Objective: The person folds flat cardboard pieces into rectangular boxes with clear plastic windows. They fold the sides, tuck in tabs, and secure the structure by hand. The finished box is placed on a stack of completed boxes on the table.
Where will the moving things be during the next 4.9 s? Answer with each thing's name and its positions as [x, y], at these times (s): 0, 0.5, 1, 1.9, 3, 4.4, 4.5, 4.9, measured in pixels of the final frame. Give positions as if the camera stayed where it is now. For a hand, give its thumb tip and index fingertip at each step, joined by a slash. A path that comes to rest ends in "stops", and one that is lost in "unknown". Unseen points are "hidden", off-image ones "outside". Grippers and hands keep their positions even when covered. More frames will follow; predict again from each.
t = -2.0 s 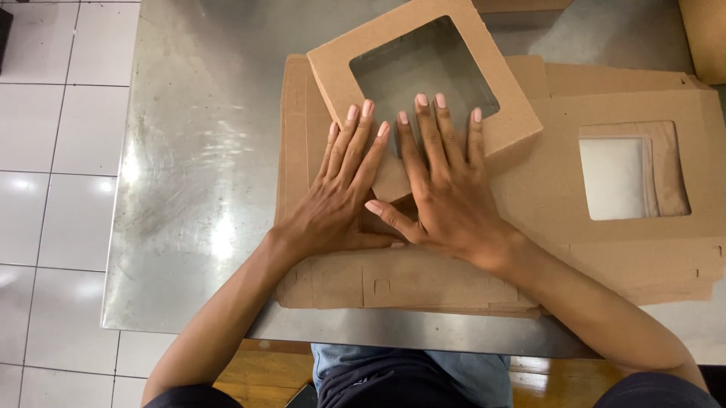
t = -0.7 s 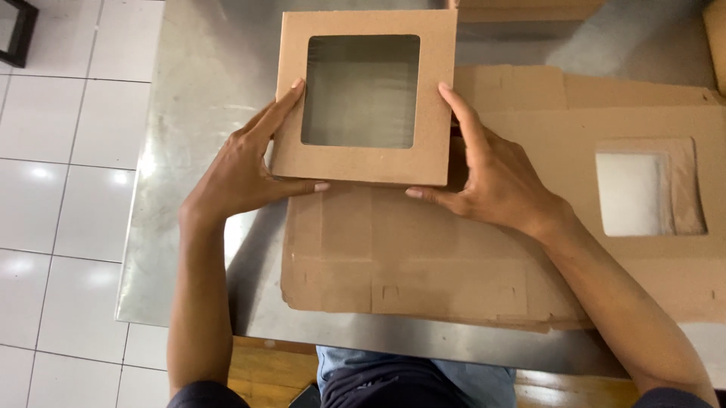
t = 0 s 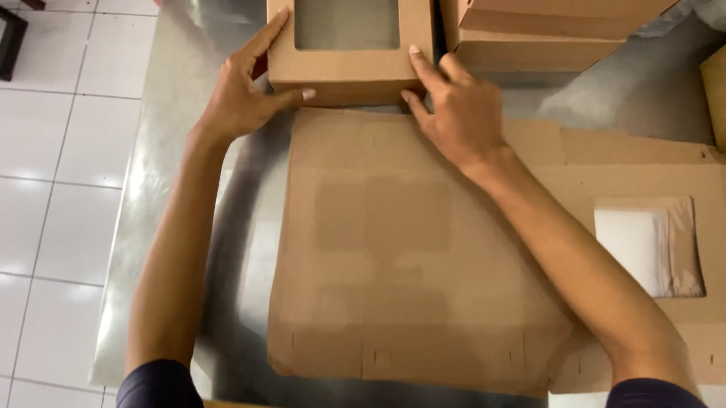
assembled cardboard box with window: [349, 43] outside [368, 55] stops
flat cardboard box blank with window: [499, 249] [499, 249] [499, 249] [500, 242] [435, 226] [383, 223] [387, 224] [397, 242]
stack of flat cardboard blanks: [499, 254] [499, 254] [499, 254] [504, 256] [456, 254] [387, 262] [390, 265] [407, 286]
left hand: [312, 91]/[283, 11] [326, 41]/outside [287, 67]/[273, 52] [317, 198]/[290, 167] [268, 178]/[247, 144] [381, 225]/[369, 160] [402, 249]/[399, 179] [440, 387]/[460, 291]
right hand: [406, 92]/[415, 48] [418, 50]/outside [451, 169]/[454, 122] [513, 250]/[529, 204] [509, 208]/[526, 177] [591, 219]/[629, 221] [590, 217]/[634, 201] [520, 229]/[552, 183]

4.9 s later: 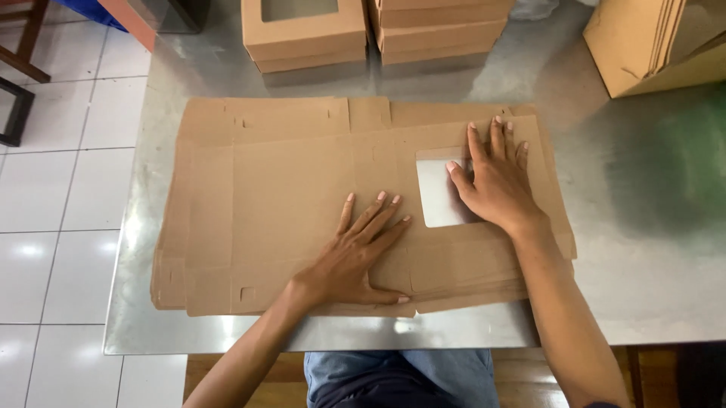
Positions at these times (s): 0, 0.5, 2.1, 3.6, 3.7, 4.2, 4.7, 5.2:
flat cardboard box blank with window: [369, 213] [359, 213] [464, 74] [330, 186] [330, 191] [287, 207] [277, 205] [280, 206]
left hand: [404, 303]/[410, 220] [403, 286]/[403, 257] unknown
right hand: [452, 166]/[474, 128] [463, 169]/[470, 140] [668, 133]/[670, 159] [490, 122]/[496, 146] [491, 141]/[502, 168] [442, 182]/[473, 193] [429, 198]/[432, 189] [421, 201]/[432, 190]

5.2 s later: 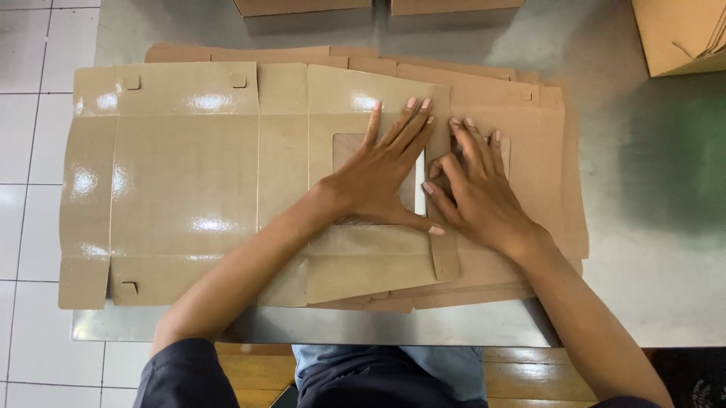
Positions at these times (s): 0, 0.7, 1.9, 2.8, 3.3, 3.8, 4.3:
right hand: [426, 188]/[438, 175] [448, 114]/[474, 77] [439, 254]/[424, 117] [447, 123]/[466, 81] [444, 193]/[472, 76] [431, 253]/[426, 116] [437, 218]/[440, 94]

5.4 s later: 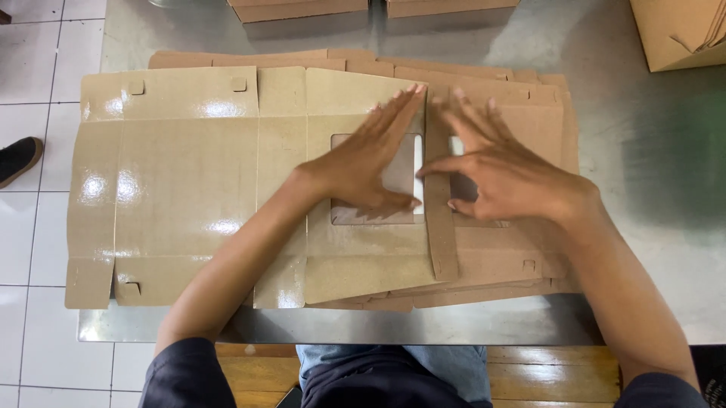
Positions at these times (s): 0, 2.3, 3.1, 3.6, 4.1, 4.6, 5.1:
flat cardboard box blank with window: [261, 186] [230, 158] [277, 183] stops
left hand: [423, 212]/[421, 90] [346, 26]/outside [437, 217]/[446, 160] [437, 217]/[445, 156] [436, 219]/[446, 156] [439, 222]/[446, 158] [454, 254]/[448, 151]
right hand: [456, 210]/[422, 176] [476, 164]/[470, 164] [457, 171]/[481, 192] [454, 163]/[485, 183] [464, 165]/[481, 147] [458, 155]/[482, 182] [451, 181]/[476, 185]

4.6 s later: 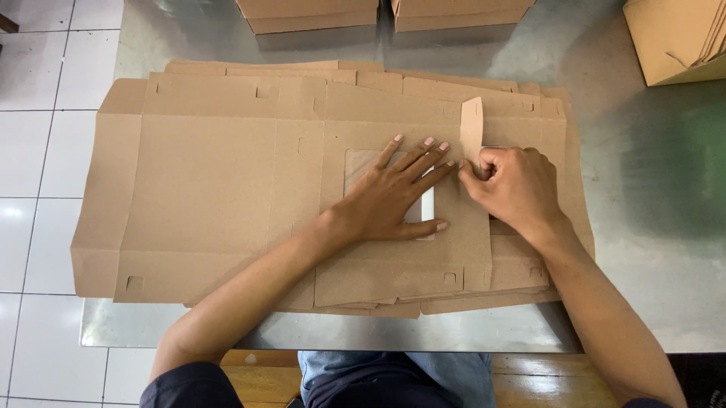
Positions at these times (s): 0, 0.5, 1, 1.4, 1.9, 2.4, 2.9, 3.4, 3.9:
left hand: [446, 229]/[452, 166] [461, 260]/[455, 159] [459, 267]/[457, 160] [456, 268]/[473, 169] [462, 268]/[468, 165] [452, 261]/[460, 167] [424, 216]/[443, 156] [413, 242]/[441, 154] [440, 272]/[442, 155]
right hand: [464, 163]/[488, 190] [458, 188]/[482, 192] [466, 209]/[497, 234] [454, 207]/[475, 226] [490, 154]/[480, 126] [453, 181]/[466, 132] [403, 195]/[444, 146] [400, 195]/[436, 148] [452, 147]/[468, 117]

